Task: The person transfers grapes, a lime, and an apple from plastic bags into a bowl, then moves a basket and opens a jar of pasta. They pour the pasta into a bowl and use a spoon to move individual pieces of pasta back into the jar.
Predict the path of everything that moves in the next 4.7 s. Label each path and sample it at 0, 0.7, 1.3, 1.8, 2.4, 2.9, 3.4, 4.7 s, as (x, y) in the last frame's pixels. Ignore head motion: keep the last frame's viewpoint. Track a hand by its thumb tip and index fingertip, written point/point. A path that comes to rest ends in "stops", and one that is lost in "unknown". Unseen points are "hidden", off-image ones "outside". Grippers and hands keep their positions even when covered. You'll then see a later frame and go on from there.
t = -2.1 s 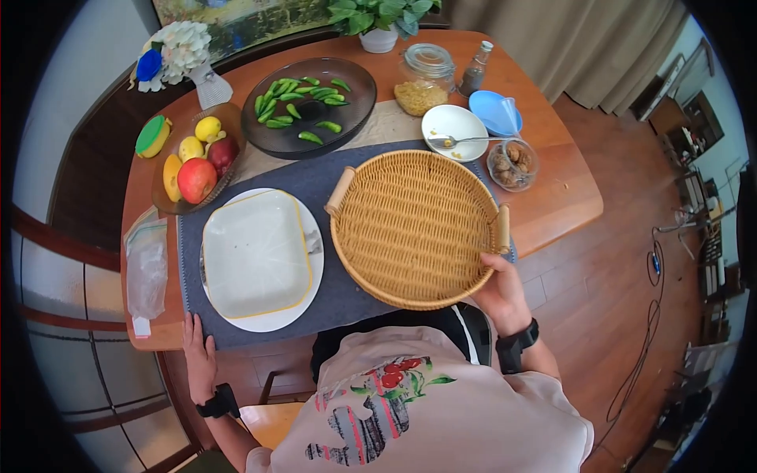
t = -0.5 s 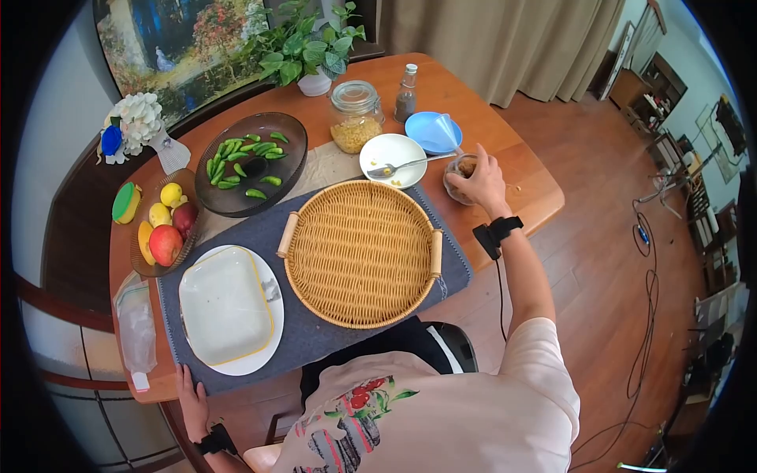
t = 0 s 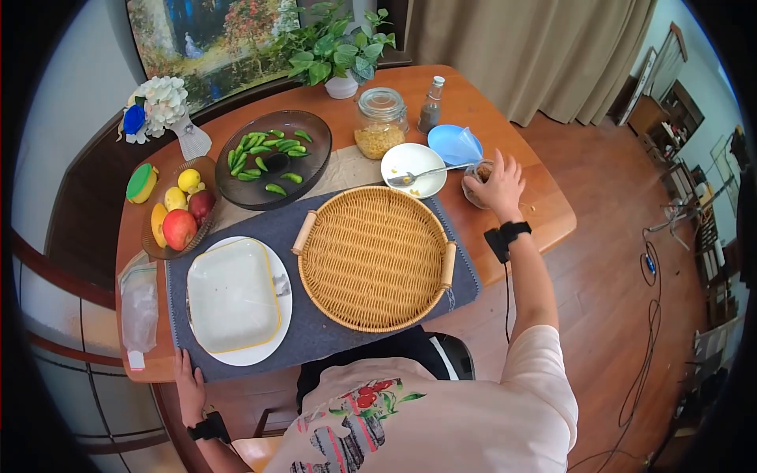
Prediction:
large red apple: (180, 229) (180, 229) (180, 229) (180, 229) (158, 235) (159, 192) (163, 210) (170, 201)
left hand: (195, 374)/(184, 352) (196, 371)/(184, 351) (149, 358)/(156, 367) (156, 249)/(135, 210) (156, 244)/(129, 212) (165, 202)/(139, 172) (168, 228)/(145, 188) (155, 338)/(147, 327)
right hand: (472, 182)/(499, 151) (431, 196)/(437, 193) (465, 211)/(479, 224) (420, 218)/(434, 246) (459, 227)/(472, 251) (516, 225)/(528, 244) (504, 246)/(516, 267) (493, 270)/(496, 283)

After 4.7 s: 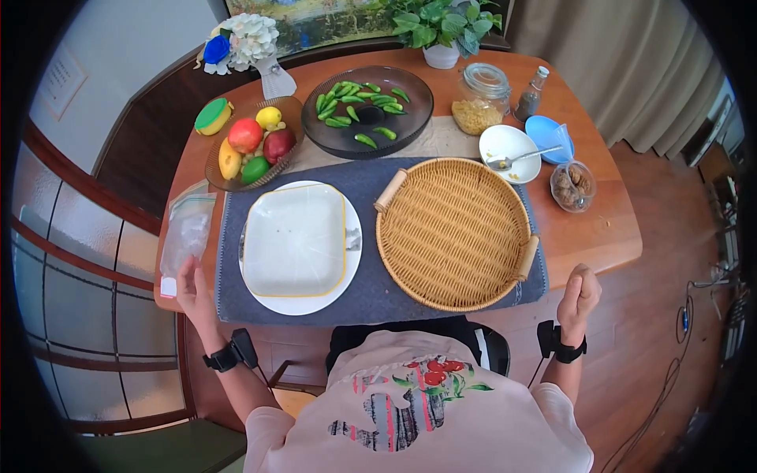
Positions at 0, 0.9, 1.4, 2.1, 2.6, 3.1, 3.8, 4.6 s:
large clear plastic jug: hidden hidden (551, 285) hidden hidden hidden (542, 316) (521, 312)
left hand: (197, 269)/(191, 256) (211, 277)/(215, 265) (207, 277)/(211, 264) (162, 329)/(158, 324) (181, 389)/(185, 392) (207, 375)/(205, 370) (246, 343)/(246, 342) (257, 352)/(257, 350)
right hand: (575, 272)/(572, 286) (627, 329)/(611, 340) (585, 312)/(578, 318) (524, 278)/(527, 272) (516, 336)/(518, 331) (517, 326)/(519, 322) (567, 319)/(569, 325) (537, 298)/(542, 295)

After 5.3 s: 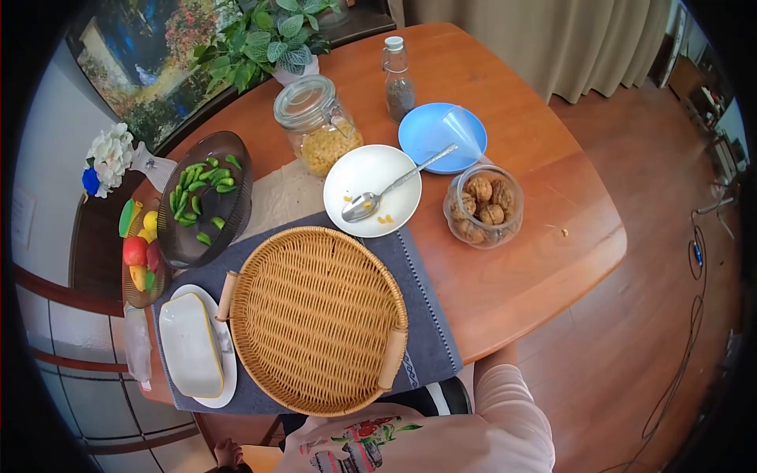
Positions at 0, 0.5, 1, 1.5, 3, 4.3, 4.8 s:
left hand: (230, 439)/(230, 438) (238, 430)/(239, 427) (249, 421)/(251, 419) (265, 427)/(267, 425) (266, 425)/(267, 422) (282, 398)/(287, 396) (283, 396)/(286, 393)
right hand: (472, 317)/(472, 308) (466, 307)/(466, 299) (477, 372)/(479, 369) (474, 374)/(475, 373) (469, 370)/(471, 367) (471, 363)/(472, 361) (464, 356)/(466, 355)

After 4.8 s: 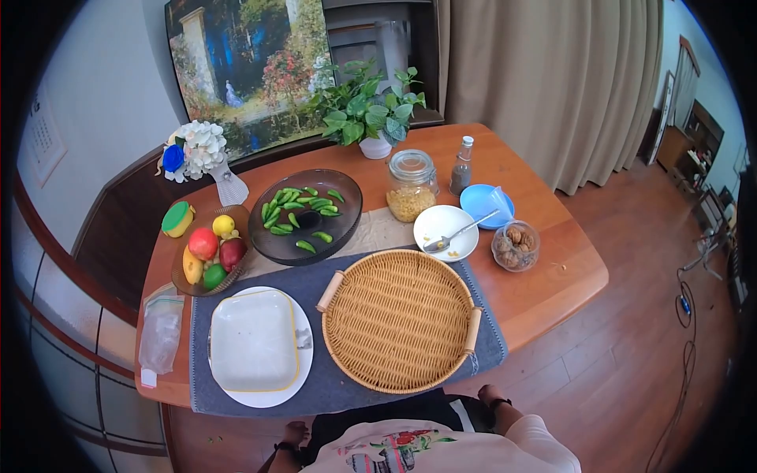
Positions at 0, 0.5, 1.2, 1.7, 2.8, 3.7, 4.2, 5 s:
left hand: (303, 425)/(306, 423) (297, 427)/(301, 426) (300, 422)/(301, 422) (305, 423)/(308, 424) (305, 440)/(307, 437) stops
right hand: (481, 391)/(482, 393) (464, 397)/(466, 394) (479, 384)/(485, 388) (526, 365)/(536, 372) unknown

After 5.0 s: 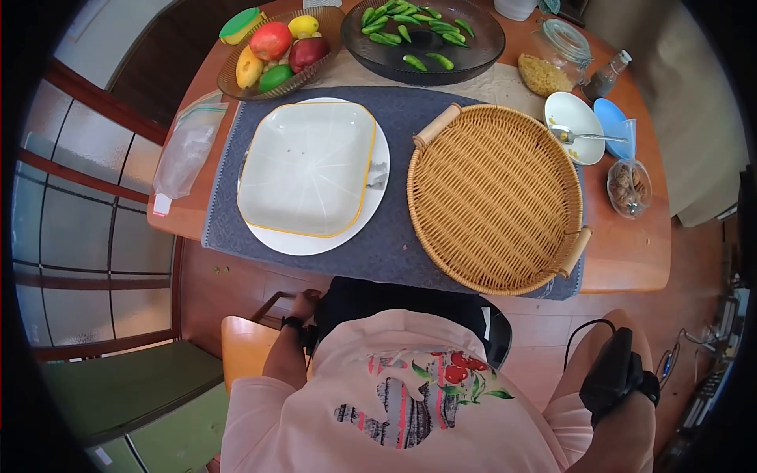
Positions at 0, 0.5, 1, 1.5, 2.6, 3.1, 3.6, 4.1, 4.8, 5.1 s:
round wicker basket with wooden handles: (497, 199) (497, 199) (497, 199) (497, 199) (497, 199) (497, 199) (497, 197) (481, 189) stops

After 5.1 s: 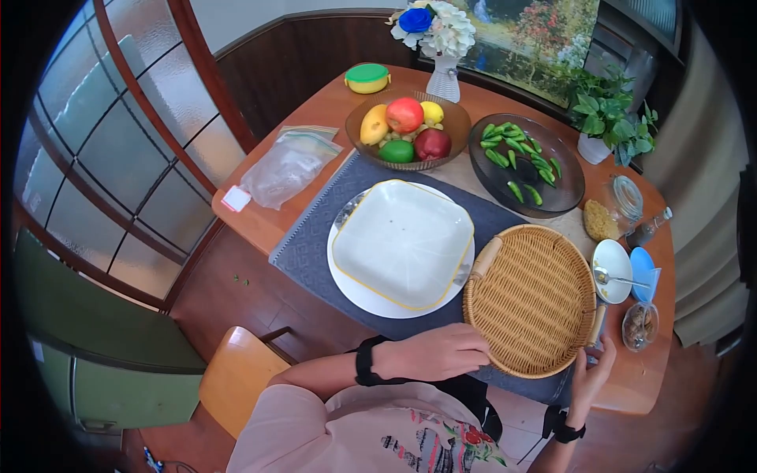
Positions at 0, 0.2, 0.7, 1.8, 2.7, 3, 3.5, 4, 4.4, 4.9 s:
clear plastic zip bag: (287, 168) (287, 168) (295, 162) (273, 153) (292, 187) (289, 190) (281, 180) (283, 176) (292, 185) (290, 191)
left hand: (474, 366)/(485, 360) (406, 318)/(410, 312) (287, 196)/(266, 158) (227, 167)/(230, 161) (314, 212)/(307, 172) (305, 207)/(307, 191) (272, 171)/(274, 169) (270, 165)/(271, 164) (284, 178)/(289, 168) (292, 175)/(297, 166)

